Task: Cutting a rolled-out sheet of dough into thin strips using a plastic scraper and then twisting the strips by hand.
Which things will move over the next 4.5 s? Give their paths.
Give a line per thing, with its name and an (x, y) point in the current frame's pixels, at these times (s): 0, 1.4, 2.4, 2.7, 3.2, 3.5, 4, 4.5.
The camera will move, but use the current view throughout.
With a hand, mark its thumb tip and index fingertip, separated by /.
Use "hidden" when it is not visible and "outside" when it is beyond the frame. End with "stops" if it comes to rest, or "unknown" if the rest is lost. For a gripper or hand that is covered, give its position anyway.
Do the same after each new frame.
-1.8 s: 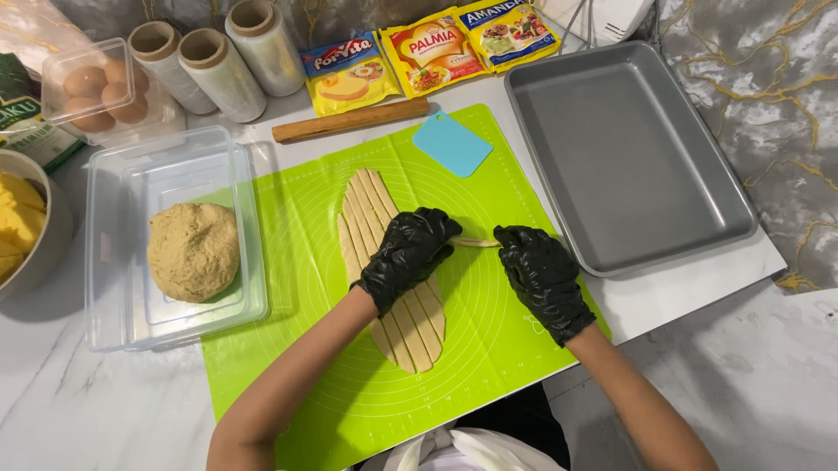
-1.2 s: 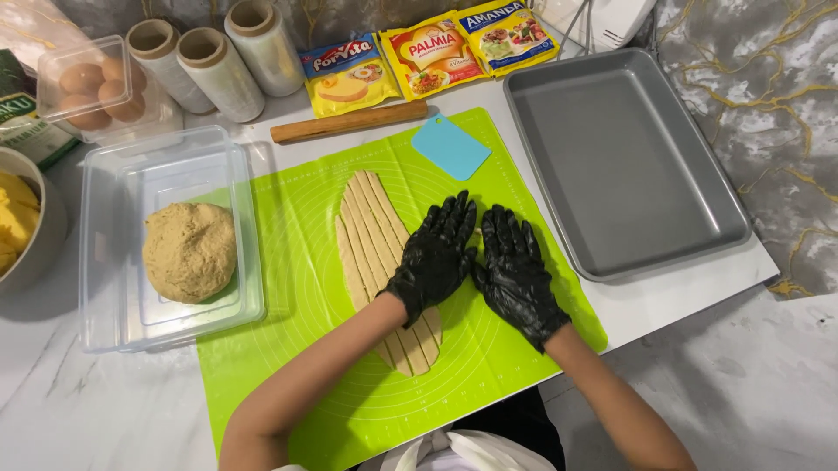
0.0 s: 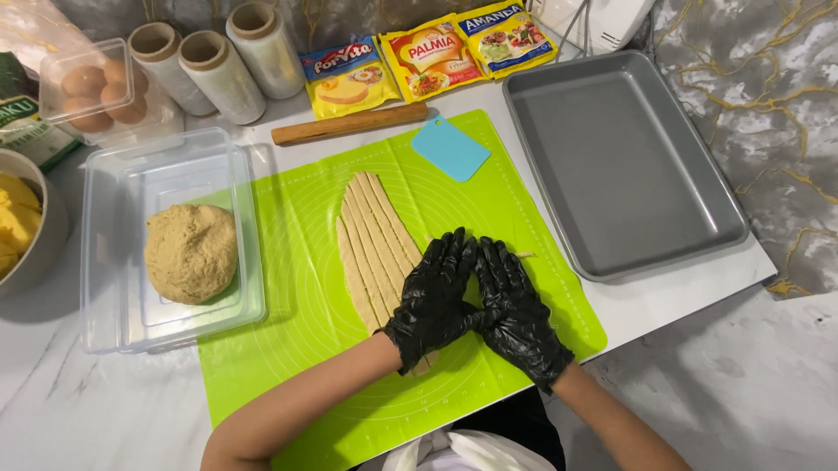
thin dough strip: (482, 251) (477, 235) (481, 238) (475, 234) (474, 240) (478, 239) (479, 238) (480, 249)
left hand: (483, 310)/(479, 246) (476, 256)/(467, 199) (469, 263)/(469, 210) (453, 257)/(441, 207) (464, 269)/(452, 207) (468, 263)/(453, 202) (475, 276)/(462, 208) (485, 302)/(479, 234)
right hand: (464, 290)/(475, 249) (467, 273)/(489, 219) (481, 271)/(508, 220) (480, 271)/(506, 222) (475, 285)/(509, 232) (479, 281)/(507, 229) (473, 268)/(501, 218) (463, 297)/(482, 242)

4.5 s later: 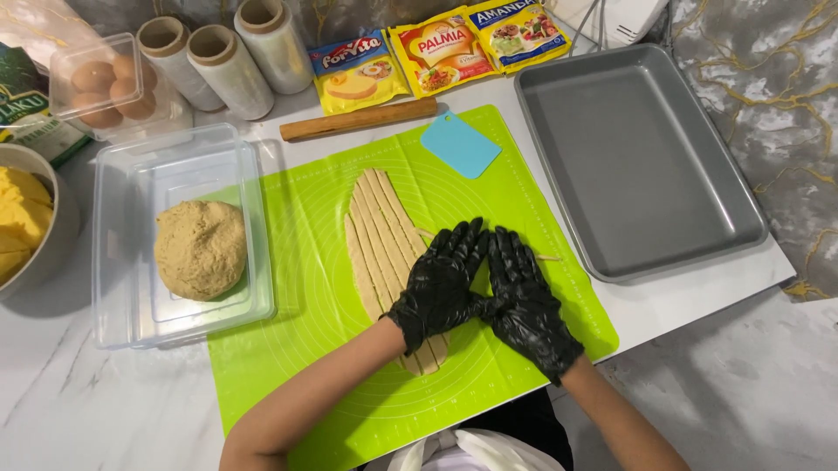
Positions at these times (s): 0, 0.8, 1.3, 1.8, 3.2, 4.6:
left hand: (494, 304)/(488, 235) (485, 291)/(489, 235) (446, 254)/(446, 212) (421, 244)/(433, 210) (476, 246)/(479, 231) (449, 240)/(456, 232)
right hand: (471, 299)/(491, 244) (478, 296)/(501, 242) (500, 334)/(529, 280) (497, 364)/(512, 307) (490, 261)/(492, 240) (483, 249)/(486, 235)

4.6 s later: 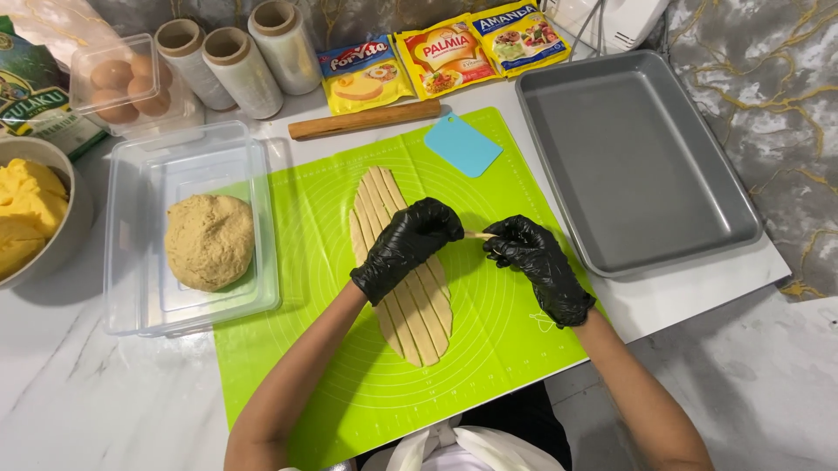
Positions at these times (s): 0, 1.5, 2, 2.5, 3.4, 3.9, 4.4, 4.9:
left hand: (452, 232)/(459, 224) (456, 235)/(492, 224) (461, 241)/(468, 224) (462, 245)/(464, 224) (464, 241)/(472, 215) (467, 237)/(464, 221) (455, 240)/(450, 206) (461, 249)/(456, 221)
right hand: (486, 241)/(489, 229) (502, 243)/(495, 226) (495, 230)/(501, 203) (500, 247)/(508, 218) (495, 249)/(495, 220) (484, 250)/(485, 226) (458, 147)/(491, 122) (448, 160)/(490, 134)

